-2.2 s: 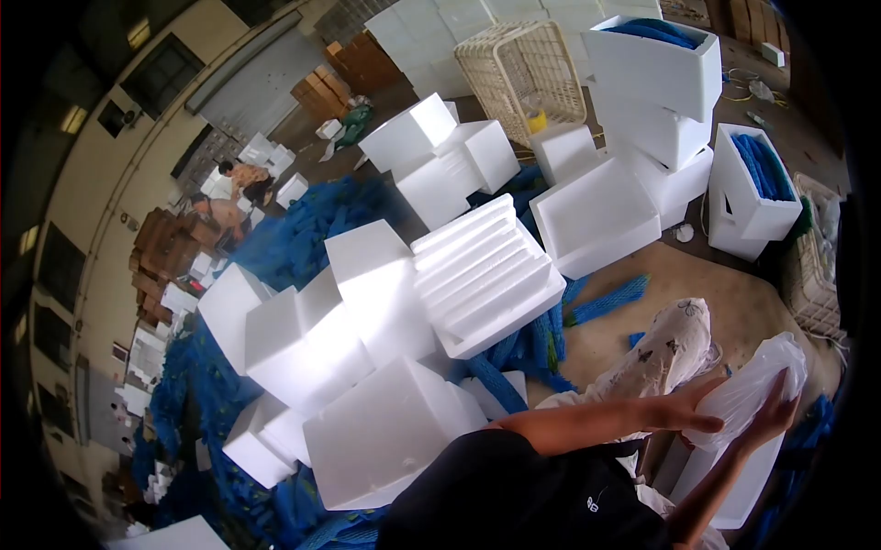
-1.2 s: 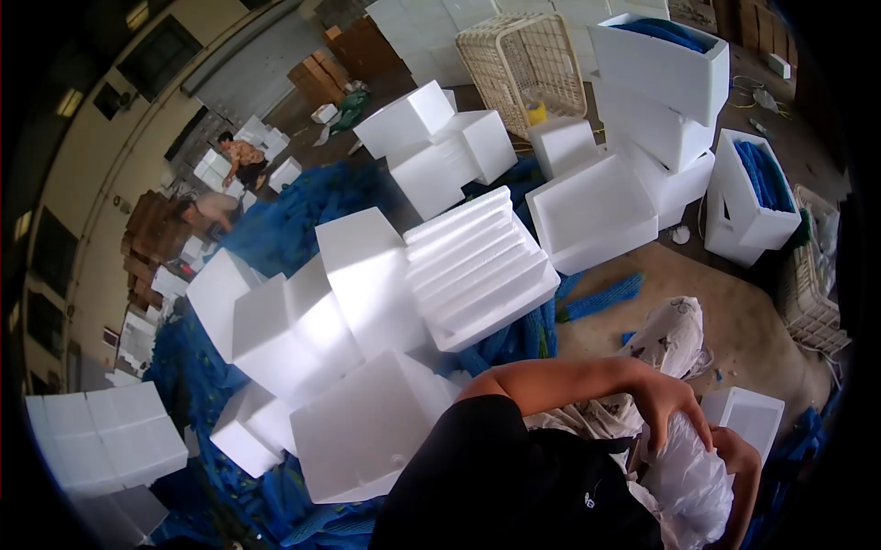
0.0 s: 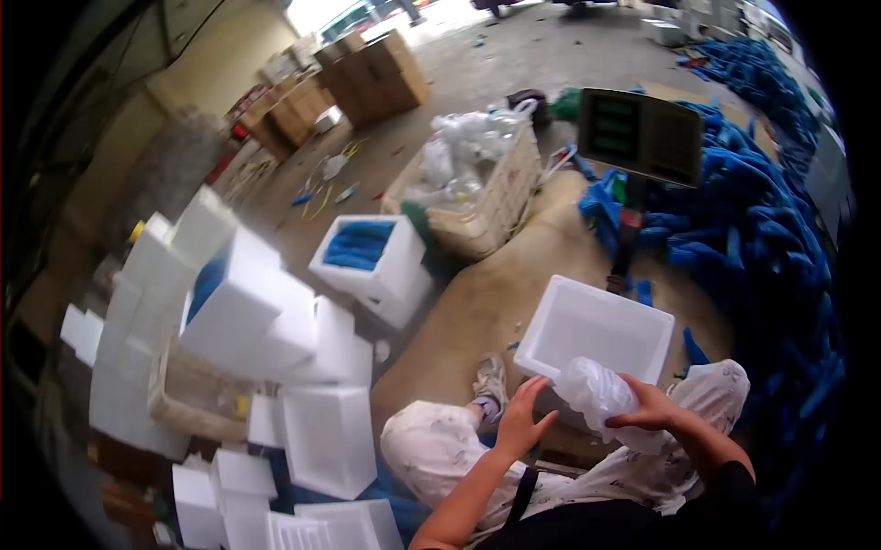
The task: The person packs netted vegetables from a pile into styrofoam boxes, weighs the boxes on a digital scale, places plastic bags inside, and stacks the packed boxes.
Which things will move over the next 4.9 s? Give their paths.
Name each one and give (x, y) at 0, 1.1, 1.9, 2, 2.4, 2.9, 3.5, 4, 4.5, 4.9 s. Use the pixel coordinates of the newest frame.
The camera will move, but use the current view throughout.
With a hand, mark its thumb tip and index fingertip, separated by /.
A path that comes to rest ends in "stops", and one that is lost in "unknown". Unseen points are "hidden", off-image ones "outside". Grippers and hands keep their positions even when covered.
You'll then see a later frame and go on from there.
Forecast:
white plastic bag bundle: (603, 399) hidden hidden hidden hidden hidden hidden (601, 374) stops
white styrofoam box: (595, 341) (604, 349) (587, 353) stops
blue-netted gourd with light green tip: hidden hidden hidden hidden hidden (762, 420) (583, 344) (596, 343) (594, 338) (602, 340)
blue-netted gourd with dark tip: hidden hidden hidden hidden (824, 372) (754, 442) (605, 328) (605, 327) (596, 321) (611, 323)
left hand: (557, 412)/(547, 381) (586, 393)/(590, 372) (584, 405)/(583, 383) (584, 404)/(583, 382) (570, 409)/(580, 381) (589, 375)/(592, 361) (590, 380)/(591, 372) (584, 346)/(589, 335) (567, 356)/(571, 339) (591, 354)/(590, 349)
right hand: (608, 425)/(611, 380) (594, 379)/(594, 365) (765, 409)/(780, 396) (768, 419)/(788, 413) (803, 400)/(813, 415) (730, 448)/(749, 444) (614, 362)/(604, 342) (617, 352)/(625, 343) (609, 338)/(605, 322) (614, 368)/(611, 367)

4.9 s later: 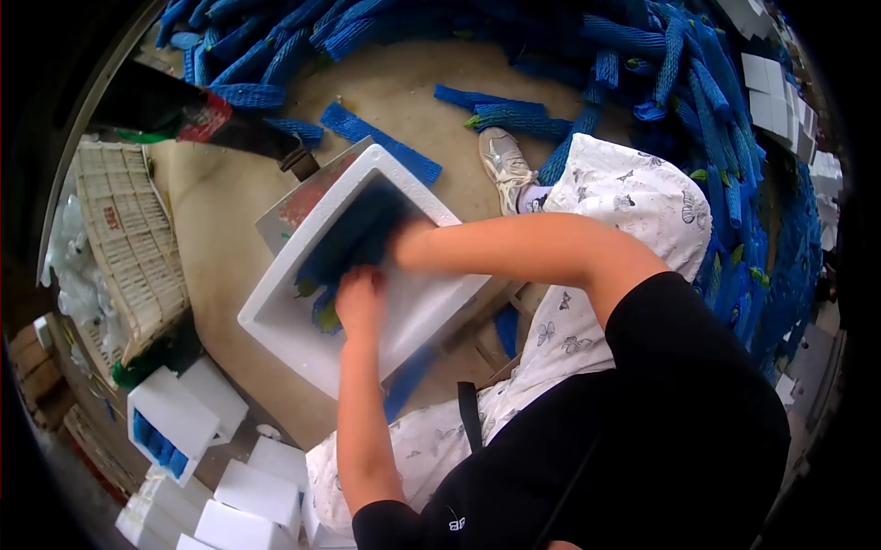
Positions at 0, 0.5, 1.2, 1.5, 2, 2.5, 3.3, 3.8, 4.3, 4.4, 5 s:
blue-netted gourd: (523, 124) (514, 121) (518, 71) (345, 266) (359, 268) (372, 264) (372, 264) (372, 264) hidden hidden hidden
empty blue foam net sleeve: (489, 100) (489, 100) (464, 44) (282, 239) (271, 262) (496, 83) stops
blue-netted gourd: (562, 154) (562, 154) (562, 154) (562, 154) (562, 154) (562, 154) (568, 180) (570, 167) (359, 289) (348, 289) (364, 296)
blue-netted gourd: (592, 200) (592, 200) hidden hidden hidden (594, 195) (598, 194) (589, 171) (334, 246) (330, 248) (342, 231)
left hand: (368, 276)/(360, 273) (385, 279)/(379, 271) (374, 299)/(363, 289) (376, 307)/(356, 291) (331, 295)/(300, 279) (336, 267)/(317, 254) (339, 265)/(314, 253) (335, 292)/(316, 279) (350, 329)/(315, 320) (346, 319)/(315, 302) (366, 303)/(348, 275)
right hand: (408, 259)/(404, 254) (552, 116)/(547, 94) (525, 93)/(501, 57) (366, 271)/(332, 252) (348, 230)/(340, 225) (577, 150)/(599, 150) (575, 207)/(588, 177) (582, 203)/(602, 173) (388, 271)/(310, 251) (369, 284)/(307, 257) (416, 247)/(390, 195)

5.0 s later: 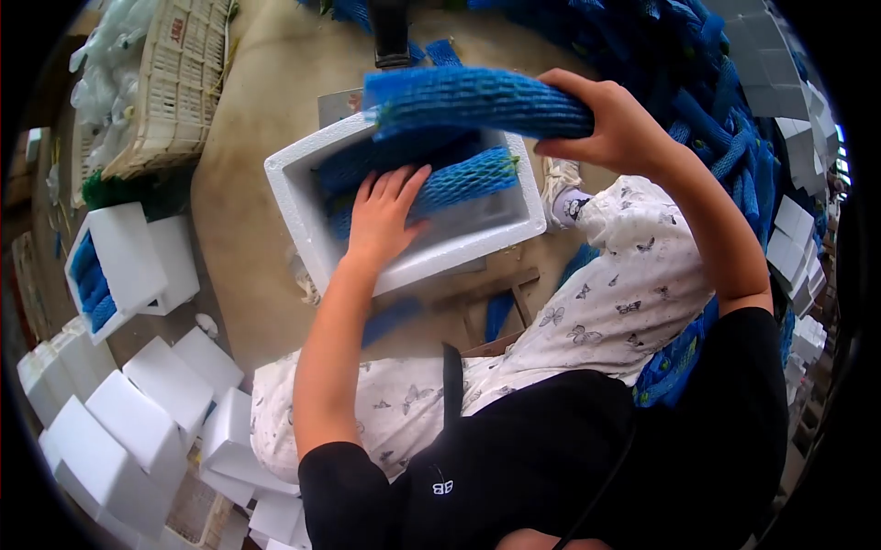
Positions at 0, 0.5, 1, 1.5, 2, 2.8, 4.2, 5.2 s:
blue-netted gourd: (440, 186) (418, 221) (418, 221) (418, 221) (418, 221) (398, 218) hidden (445, 201)
blue-netted gourd: (479, 104) (434, 149) (413, 168) (418, 179) (411, 185) (420, 166) stops
left hand: (411, 210)/(414, 172) (396, 195)/(404, 145) (358, 219)/(353, 181) (358, 206)/(360, 173) (333, 205)/(343, 178) (381, 223)/(382, 178) (430, 217)/(430, 171) (411, 239)/(434, 177)
right hand: (539, 151)/(533, 103) (436, 196)/(421, 174) (480, 146)/(467, 127) (474, 178)/(465, 160) (490, 177)/(481, 164) (426, 223)/(408, 205) (559, 295)/(582, 285) (664, 186)/(671, 184)

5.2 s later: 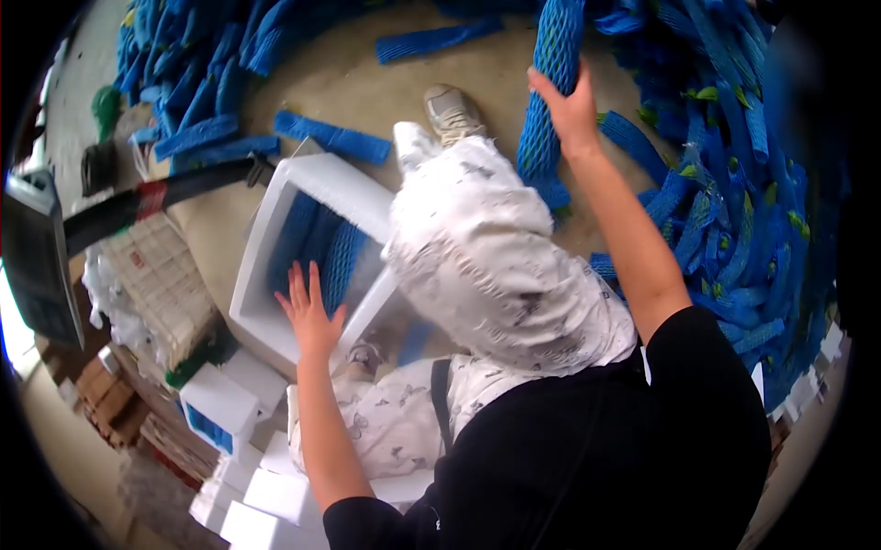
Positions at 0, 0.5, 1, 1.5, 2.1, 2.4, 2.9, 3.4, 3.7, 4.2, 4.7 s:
blue-netted gourd: (341, 264) (328, 267) (329, 269) (319, 260) hidden hidden hidden hidden hidden hidden hidden
blue-netted gourd: (551, 89) (299, 333) (308, 333) (320, 308) hidden hidden hidden hidden hidden hidden (344, 315)
blue-netted gourd with stem: hidden hidden hidden hidden (679, 237) (644, 234) (687, 185) (660, 200) (766, 250) (331, 505) (303, 305)
blue-netted gourd with leafy tip: hidden hidden hidden hidden (704, 193) (704, 193) (699, 180) (667, 183) (766, 193) (386, 456) (264, 296)
clear plastic strip: hidden hidden hidden hidden (706, 154) (706, 154) (706, 154) (706, 154) (706, 154) (696, 188) (688, 210)
left hand: (340, 306)/(312, 263) (322, 309)/(310, 270) (324, 309)/(310, 268) (349, 305)/(329, 269) (358, 283)/(355, 261) (375, 276)/(362, 251) (379, 281)/(366, 258) (341, 307)/(323, 287) (649, 383)/(604, 264) (370, 503)/(317, 408) (306, 346)/(248, 307)
right hand: (524, 79)/(543, 61) (355, 302)/(327, 309) (368, 286)/(360, 267) (387, 265)/(387, 259) (674, 244)/(691, 242) (643, 247)/(656, 231) (684, 210)/(695, 191) (661, 225)/(665, 200) (699, 338)/(704, 243) (686, 203)/(690, 189) (726, 218)/(722, 220)

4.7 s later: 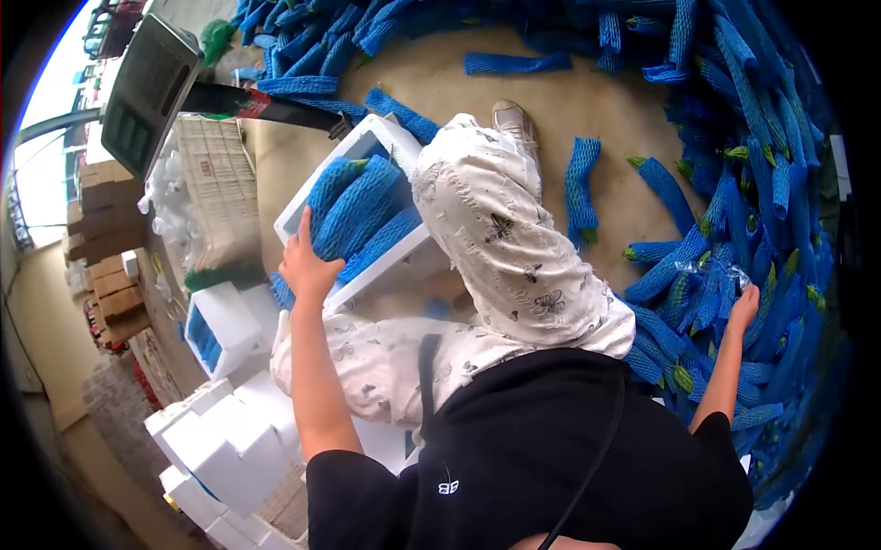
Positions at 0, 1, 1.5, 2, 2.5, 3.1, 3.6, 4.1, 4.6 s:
blue-netted gourd with stem: (351, 220) (309, 306) (309, 306) (309, 306) (309, 306) (309, 306) (309, 306) (359, 254) (366, 240)
blue-netted gourd with leafy tip: (324, 199) (314, 259) (314, 259) (314, 259) (314, 259) (314, 259) (314, 259) (346, 205) (349, 190)
clear plastic strip: (716, 271) (251, 132) (236, 306) (275, 299) (321, 347) hidden hidden hidden hidden
left hand: (336, 264)/(304, 208) (246, 202)/(252, 182) (152, 328)/(155, 276) (231, 315)/(283, 213) (258, 326)/(282, 244) (246, 333)/(250, 248) (195, 328)/(171, 321) (350, 243)/(336, 224) (336, 221)/(324, 198)
right hand: (750, 282)/(746, 285) (302, 144)/(316, 146) (336, 284)/(325, 256) (238, 275)/(205, 234) (278, 326)/(210, 312) (344, 377)/(300, 335) (363, 210)/(351, 171) (399, 233)/(375, 218) (392, 240)/(362, 218)

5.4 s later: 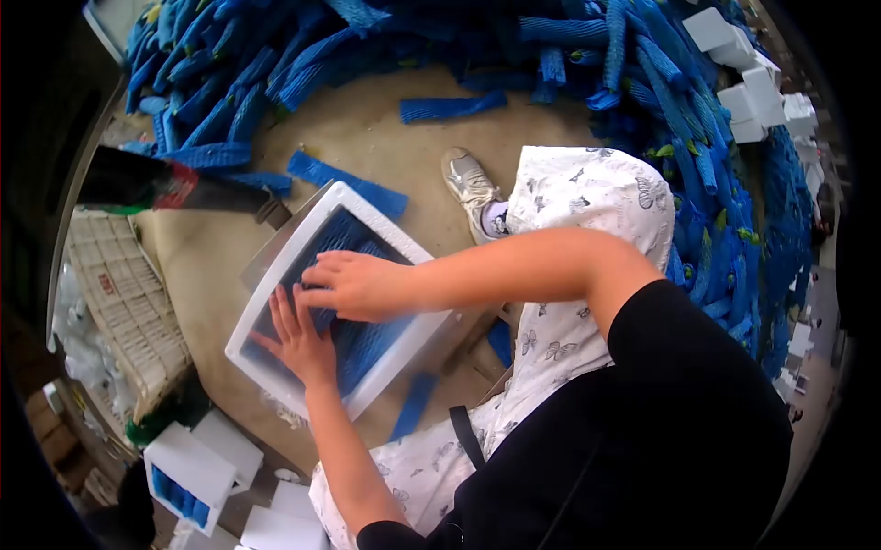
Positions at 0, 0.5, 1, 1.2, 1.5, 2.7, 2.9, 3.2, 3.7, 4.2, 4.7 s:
blue-netted gourd with leafy tip: (330, 296) (293, 310) stops
blue-netted gourd: hidden (563, 30) (558, 27) (559, 57) (619, 41) (348, 310) (318, 324) (321, 323) (317, 333) stops
thick blue-netted gourd: hidden (615, 39) (615, 39) (615, 39) (624, 56) (286, 285) (316, 418) (362, 352) (344, 387) (344, 387) (365, 357)
left hand: (323, 324)/(298, 288) (333, 324)/(301, 279) (329, 326)/(297, 281) (331, 320)/(299, 277) (333, 326)/(296, 282) (328, 361)/(311, 337) (349, 372)/(321, 346) (333, 374)/(326, 348) (292, 423)/(276, 407) (302, 442)/(286, 434) (341, 375)/(314, 372)
right hand: (348, 313)/(321, 303) (553, 59)/(567, 67) (552, 16)/(550, 31) (546, 55)/(545, 61) (602, 53)/(620, 51) (374, 307)/(315, 271) (386, 400)/(313, 388) (404, 359)/(358, 357) (408, 379)/(343, 371) (458, 422)/(443, 418) (419, 370)/(398, 364)

